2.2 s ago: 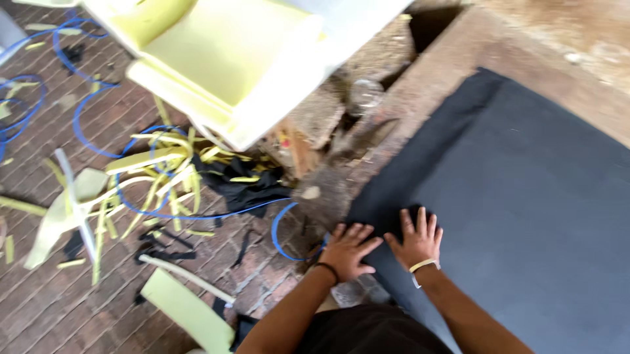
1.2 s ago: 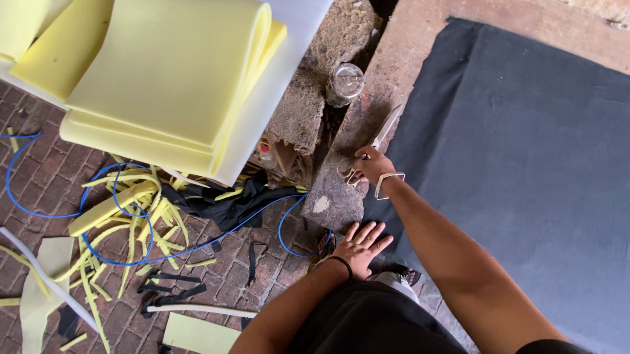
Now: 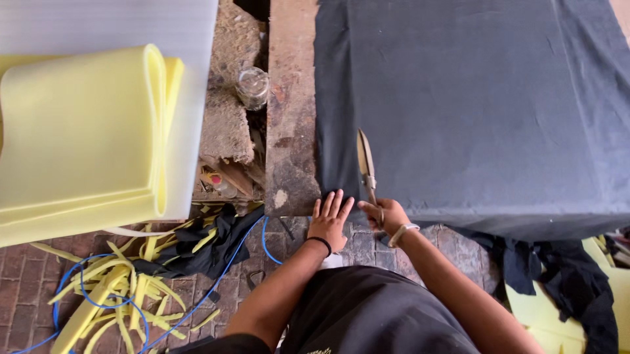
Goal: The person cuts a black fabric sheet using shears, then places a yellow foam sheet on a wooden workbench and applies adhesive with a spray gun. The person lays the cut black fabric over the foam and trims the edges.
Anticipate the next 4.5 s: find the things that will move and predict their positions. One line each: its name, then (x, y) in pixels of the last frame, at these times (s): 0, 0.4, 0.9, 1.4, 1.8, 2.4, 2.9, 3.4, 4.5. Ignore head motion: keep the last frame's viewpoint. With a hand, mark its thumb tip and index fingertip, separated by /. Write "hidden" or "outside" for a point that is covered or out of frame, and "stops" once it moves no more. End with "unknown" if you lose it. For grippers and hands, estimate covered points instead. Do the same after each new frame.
large metal shears: (370, 183) (397, 229) (380, 257) (365, 261) (369, 263) (369, 261) (361, 236) (356, 201) (343, 90)
left hand: (344, 236)/(351, 197) (342, 222)/(354, 188) (345, 209)/(343, 206) (345, 212)/(340, 210) (343, 211)/(339, 210) (341, 208)/(341, 207) (336, 202)/(337, 203) (330, 200)/(332, 202) (333, 95)/(332, 72)
right hand: (361, 201)/(366, 212) (393, 242)/(388, 257) (374, 277)/(371, 288) (362, 288)/(359, 301) (359, 285)/(362, 301) (362, 287)/(364, 301) (349, 250)/(348, 263) (347, 214)/(347, 229) (333, 103)/(336, 119)

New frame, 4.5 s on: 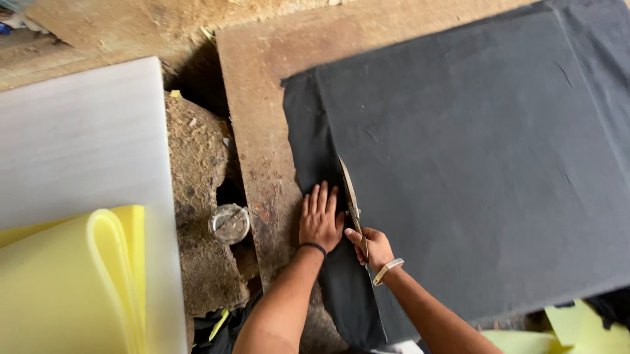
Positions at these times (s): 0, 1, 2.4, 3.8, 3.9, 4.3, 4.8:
large metal shears: (354, 210) (369, 178) (439, 331) outside outside outside outside
black fabric strip: (321, 202) (321, 202) (341, 236) (329, 341) (326, 351) outside outside
left hand: (342, 212)/(332, 185) (343, 201)/(336, 178) (367, 312)/(360, 311) outside outside outside outside
right hand: (347, 228)/(356, 244) (365, 201)/(375, 214) outside/(467, 326) outside outside outside outside

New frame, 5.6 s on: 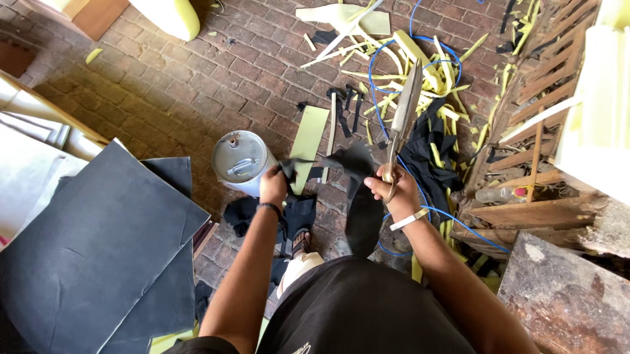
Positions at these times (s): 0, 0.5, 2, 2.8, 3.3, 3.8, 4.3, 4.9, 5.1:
large metal shears: (396, 141) (409, 147) (339, 228) (356, 248) (355, 229) (329, 173) (366, 160) (338, 227) (338, 233)
black fabric strip: (352, 177) (363, 178) (321, 182) (325, 199) (310, 198) (317, 186) (324, 181) (297, 183) (305, 194)
left hand: (281, 168)/(283, 161) (315, 181)/(311, 163) (309, 192)/(325, 164) (324, 220)/(334, 182) (316, 196)/(321, 172) (308, 164)/(310, 155) (317, 202)/(315, 188) (295, 196)/(303, 157) (303, 205)/(315, 171)
right hand: (369, 182)/(379, 177) (378, 184)/(389, 179) (340, 271)/(350, 267) (366, 288)/(369, 281) (357, 264)/(362, 267) (312, 214)/(326, 204) (336, 190)/(346, 196) (353, 269)/(353, 265) (355, 273)/(356, 268)

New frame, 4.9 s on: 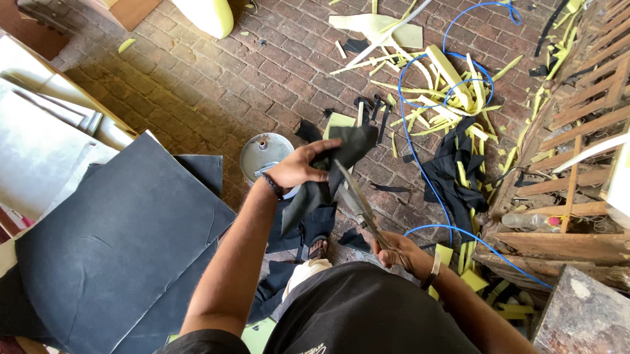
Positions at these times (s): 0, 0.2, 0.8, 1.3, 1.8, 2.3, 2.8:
large metal shears: (366, 214) (368, 220) (363, 213) (359, 177) (396, 263) outside outside
black fabric strip: (330, 167) (335, 178) (324, 197) (289, 190) hidden hidden hidden
left hand: (328, 178)/(340, 140) (335, 188)/(349, 156) (335, 193)/(336, 186) (291, 156)/(283, 130) (347, 209)/(355, 200) (351, 334)/(364, 328) outside
right hand: (380, 256)/(377, 254) (384, 259)/(381, 257) (372, 251)/(371, 248) (355, 208)/(356, 218) (368, 274)/(362, 285) outside outside

